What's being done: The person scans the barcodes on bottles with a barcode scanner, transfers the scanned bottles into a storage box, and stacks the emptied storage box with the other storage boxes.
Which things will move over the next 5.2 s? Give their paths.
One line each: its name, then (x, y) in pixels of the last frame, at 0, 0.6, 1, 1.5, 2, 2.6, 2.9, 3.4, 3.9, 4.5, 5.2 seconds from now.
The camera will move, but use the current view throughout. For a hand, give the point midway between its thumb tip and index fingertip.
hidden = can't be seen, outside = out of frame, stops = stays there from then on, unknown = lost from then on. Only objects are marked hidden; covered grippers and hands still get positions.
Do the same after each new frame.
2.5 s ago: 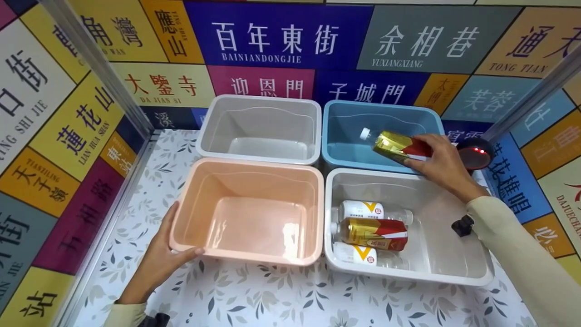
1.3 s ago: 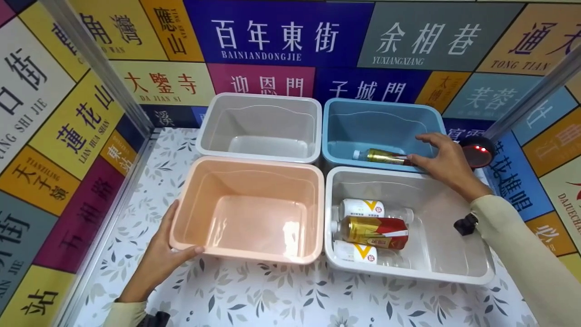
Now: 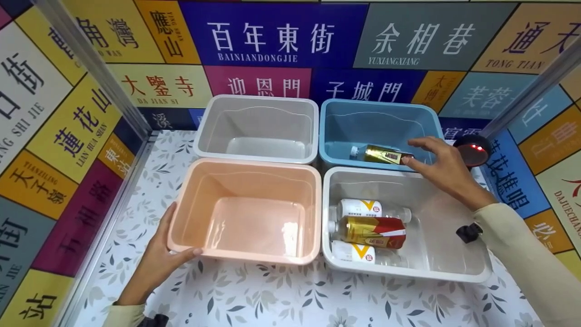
right hand: (410, 148) (407, 154) (403, 159) (399, 164) (396, 173) (389, 186) (384, 193) (378, 200) (375, 206) (375, 209) (373, 217)

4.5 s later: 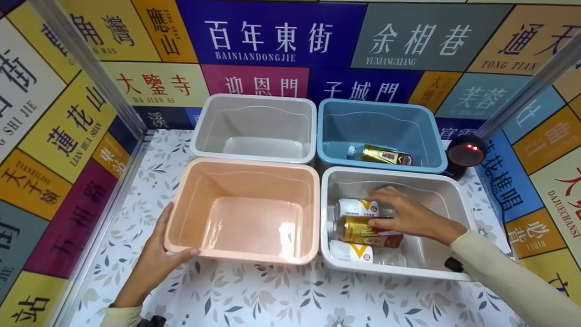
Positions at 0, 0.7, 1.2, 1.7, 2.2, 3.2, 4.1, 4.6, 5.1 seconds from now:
tea bottle with gold and red label: (368, 231) (368, 231) (367, 230) (368, 230) (367, 229) (371, 224) (381, 217) (387, 213) (394, 208)
right hand: (372, 208) (370, 216) (370, 221) (368, 225) (367, 226) (374, 219) (382, 211) (388, 206) (396, 202)

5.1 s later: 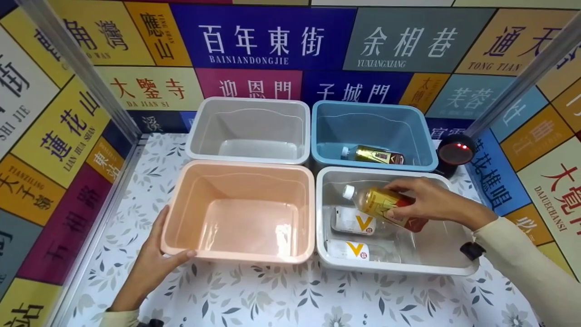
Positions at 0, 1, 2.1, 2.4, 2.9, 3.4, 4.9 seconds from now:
tea bottle with gold and red label: (388, 206) (400, 201) (424, 186) (429, 184) (437, 180) (445, 174) (468, 167)
right hand: (389, 200) (402, 193) (426, 179) (432, 176) (442, 171) (450, 166) (477, 155)

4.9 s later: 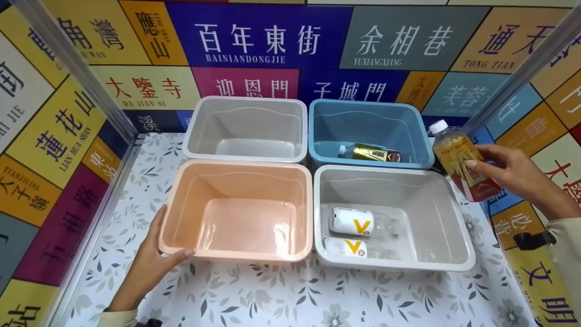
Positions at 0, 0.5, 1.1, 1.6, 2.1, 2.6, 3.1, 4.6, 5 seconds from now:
right hand: (472, 152) (475, 152) (480, 152) (482, 157) (479, 161) stops

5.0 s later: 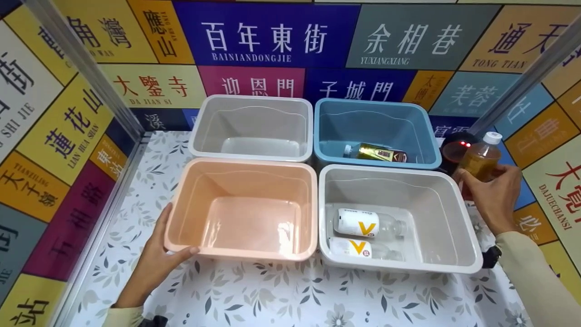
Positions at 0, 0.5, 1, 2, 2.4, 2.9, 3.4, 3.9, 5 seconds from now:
tea bottle with gold and red label: (478, 165) (484, 162) (488, 158) (487, 151) (486, 149) (481, 147) (472, 147) (464, 145) (447, 141)
right hand: (484, 162) (493, 158) (498, 154) (496, 145) (494, 143) (489, 142) (480, 142) (471, 139) (453, 138)

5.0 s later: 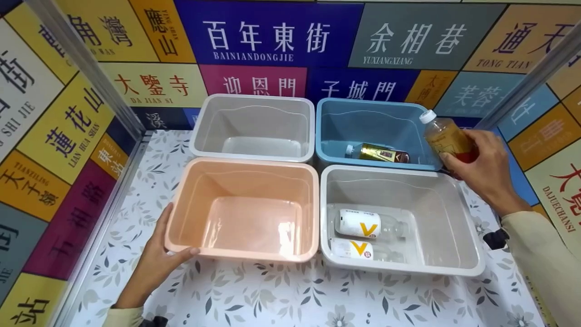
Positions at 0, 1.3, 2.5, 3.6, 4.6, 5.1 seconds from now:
tea bottle with gold and red label: (450, 142) (432, 136) (415, 130) (406, 127) (392, 135) (385, 141)
right hand: (456, 139) (438, 134) (423, 130) (412, 127) (398, 133) (393, 137)

